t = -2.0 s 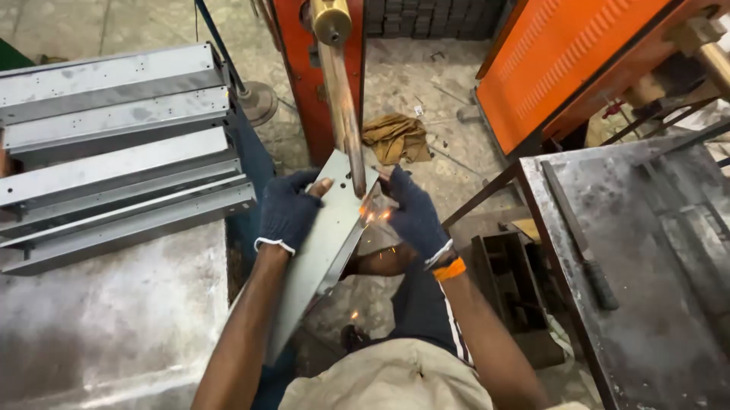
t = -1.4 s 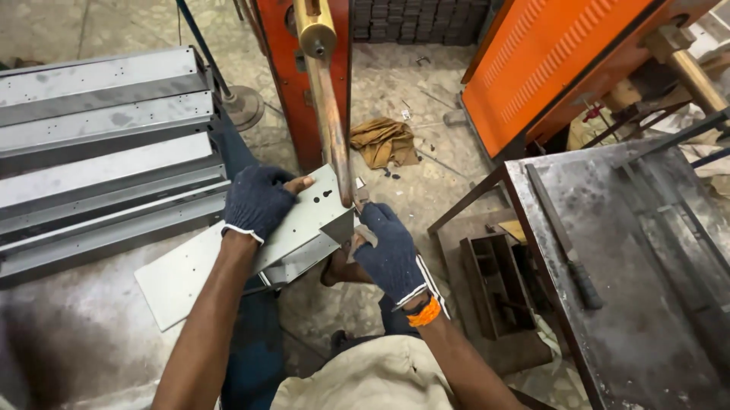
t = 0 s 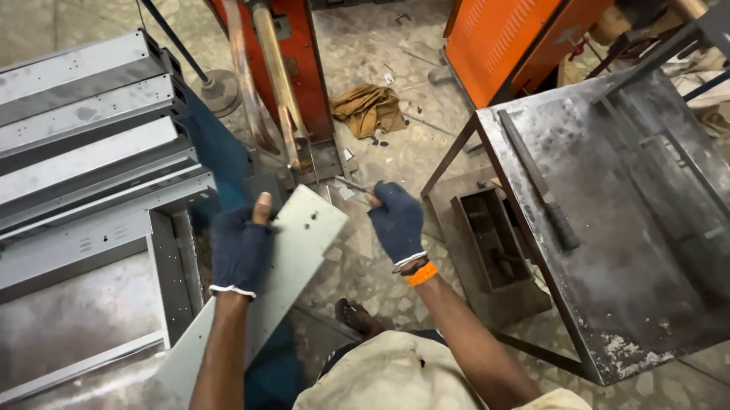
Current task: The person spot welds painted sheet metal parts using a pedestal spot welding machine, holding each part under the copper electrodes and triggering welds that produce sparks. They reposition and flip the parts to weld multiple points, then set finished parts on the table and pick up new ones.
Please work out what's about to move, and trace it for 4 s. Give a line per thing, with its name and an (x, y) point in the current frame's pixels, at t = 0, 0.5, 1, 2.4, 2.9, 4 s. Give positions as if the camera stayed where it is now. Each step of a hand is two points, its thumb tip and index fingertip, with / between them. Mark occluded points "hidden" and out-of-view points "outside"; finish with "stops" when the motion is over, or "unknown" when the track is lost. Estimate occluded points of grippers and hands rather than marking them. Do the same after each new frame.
grey sheet metal frame: (268, 290) (335, 309) (371, 312) (565, 294) (669, 213) (715, 172)
small flat metal plate: (354, 186) (405, 232) (465, 254) (436, 192) (506, 151) (522, 154)
left hand: (267, 197)/(265, 231) (398, 248)/(391, 244) (469, 268)/(453, 265) (464, 186)/(456, 163) (533, 135)/(526, 138) (545, 142)/(538, 149)
right hand: (369, 196)/(372, 193) (417, 249)/(416, 239) (465, 320)/(467, 303) (555, 246)/(595, 241) (661, 138)/(704, 150) (694, 90)/(727, 72)

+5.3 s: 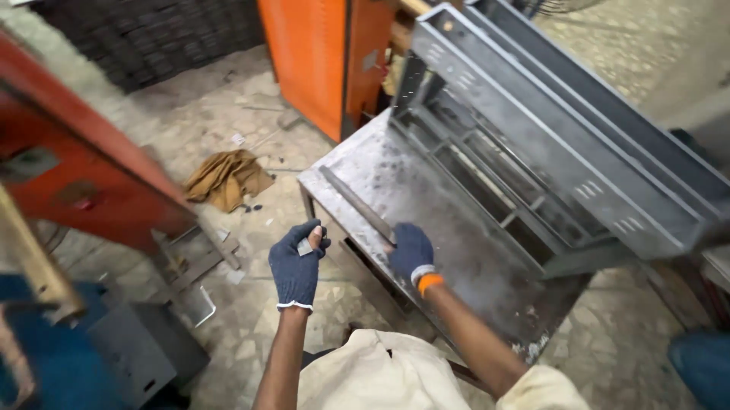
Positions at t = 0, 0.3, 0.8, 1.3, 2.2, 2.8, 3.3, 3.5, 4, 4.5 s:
long flat file with black handle: (367, 213) (371, 224) (245, 256) (57, 381) outside outside (30, 397) outside outside (235, 363)
small flat metal plate: (306, 246) (245, 285) hidden hidden hidden hidden hidden hidden hidden hidden
left hand: (318, 228)/(320, 223) (257, 263)/(261, 261) outside outside outside outside outside outside outside (141, 390)/(156, 393)
right hand: (386, 245)/(395, 229) (391, 258)/(399, 251) (285, 296)/(287, 288) (144, 354)/(119, 333) (86, 400)/(77, 394) (73, 388)/(53, 384) (70, 375)/(52, 369) outside outside (265, 389)/(282, 365)

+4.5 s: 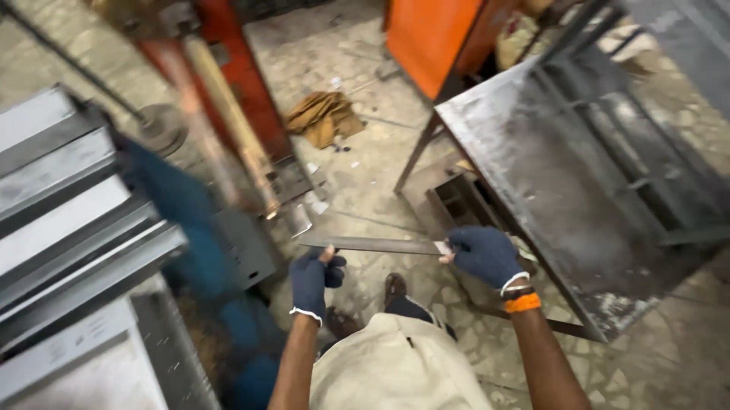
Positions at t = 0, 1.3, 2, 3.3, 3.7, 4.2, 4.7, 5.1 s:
grey sheet metal frame: (91, 364) (91, 364) (91, 364) (219, 364) (324, 310) (419, 227) (397, 236) (351, 260)
long flat file with black handle: (388, 246) (502, 162) stops
small flat metal plate: hidden (388, 206) (111, 384) hidden hidden hidden hidden (327, 258)
left hand: (324, 245)/(330, 252) (402, 204)/(395, 188) (128, 354)/(117, 362) (345, 269)/(340, 271) (427, 230)/(422, 235) (403, 221)/(403, 216) (405, 229)/(404, 225) (350, 245)/(351, 240)
right hand: (439, 260)/(452, 246) (450, 179)/(458, 167) (238, 322)/(235, 315) (341, 244)/(343, 262) (411, 201)/(401, 219) (390, 182)/(400, 180) (359, 188)/(375, 185) (332, 199)/(351, 199)

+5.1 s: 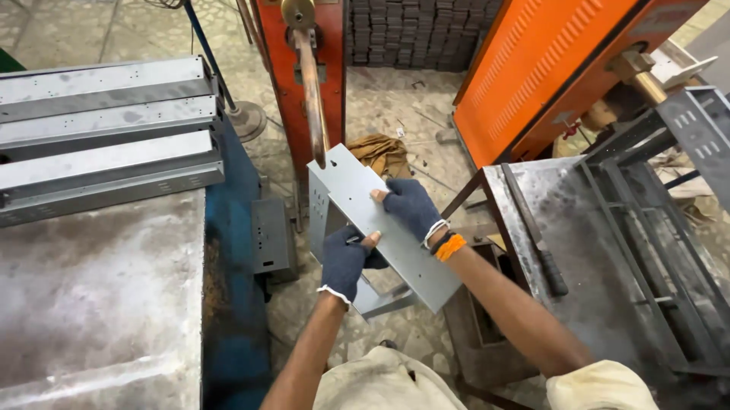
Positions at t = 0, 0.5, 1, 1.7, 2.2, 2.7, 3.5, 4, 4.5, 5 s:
grey sheet metal frame: (376, 239) (357, 231) (347, 222) (349, 216) (349, 213) (345, 213) (347, 213) (357, 217) (353, 221) (338, 227)
small flat metal plate: (354, 239) (356, 253) (315, 189) (316, 191) (313, 193) (309, 190) (315, 188) stops
left hand: (377, 234)/(379, 232) (363, 254)/(369, 242) (321, 204)/(304, 170) (321, 203)/(306, 179) (296, 197)/(296, 178) (290, 177)/(288, 174) (302, 162)/(305, 153) (308, 165)/(312, 164) (305, 170)/(310, 159) (337, 203)/(312, 154)
right hand: (375, 192)/(389, 201) (336, 231)/(373, 174) (335, 225)/(372, 167) (333, 220)/(371, 165) (335, 220)/(372, 165) (338, 222)/(373, 167) (338, 224)/(373, 168) (339, 222)/(374, 169) (335, 221)/(373, 170) (332, 217)/(373, 167)

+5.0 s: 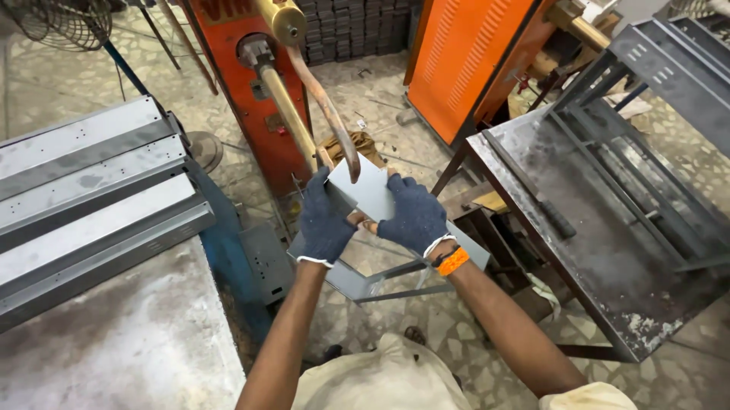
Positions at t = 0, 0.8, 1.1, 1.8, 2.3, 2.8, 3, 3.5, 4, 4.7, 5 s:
grey sheet metal frame: (388, 237) (396, 232) (402, 231) (410, 233) (413, 230) (416, 237) (411, 236) (407, 239) (411, 237) stops
left hand: (365, 212)/(328, 171) (363, 193)/(330, 174) (360, 191)/(333, 176) (360, 193)/(336, 179) (353, 201)/(334, 178) (356, 206)/(335, 178) (357, 208)/(335, 181) (354, 200)/(335, 177) (354, 201)/(336, 176) (360, 205)/(337, 180) (360, 205)/(338, 179)
right hand: (368, 228)/(393, 167) (367, 225)/(391, 163) (371, 222)/(383, 159) (371, 228)/(388, 163) (372, 224)/(391, 161) (372, 231)/(389, 158) (368, 228)/(385, 153) (374, 227)/(387, 158) stops

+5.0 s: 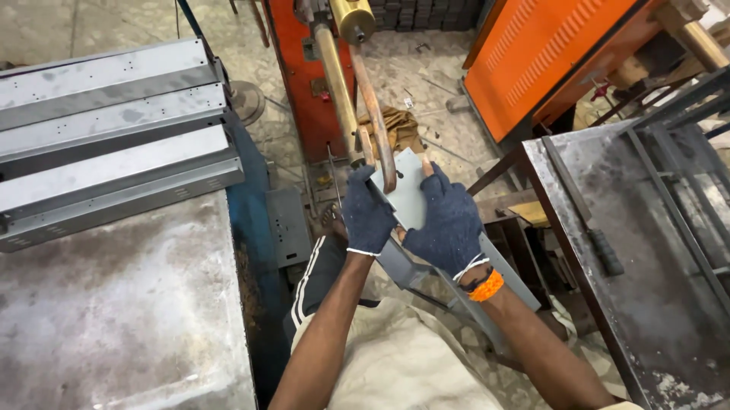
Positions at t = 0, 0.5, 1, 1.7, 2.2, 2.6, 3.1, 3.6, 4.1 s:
grey sheet metal frame: (439, 248) (436, 242) (438, 245) (427, 229) (440, 225) (454, 219) (462, 208) (459, 207) (448, 238)
small flat metal plate: (381, 195) (381, 190) (379, 194) (369, 183) (374, 183) (385, 198) (391, 203) (395, 199) (384, 201)
left hand: (386, 199)/(369, 169) (386, 189)/(371, 165) (381, 193)/(367, 167) (385, 198)/(362, 156) (390, 201)/(364, 160) (410, 206)/(370, 174) (415, 203)/(375, 181) (410, 206)/(378, 178) (402, 213)/(374, 175)
right hand: (399, 228)/(431, 159) (399, 226)/(430, 156) (398, 225)/(426, 156) (385, 211)/(424, 137) (392, 208)/(425, 130) (424, 218)/(424, 139) (428, 215)/(416, 140) (424, 212)/(428, 136) (409, 228)/(437, 150)

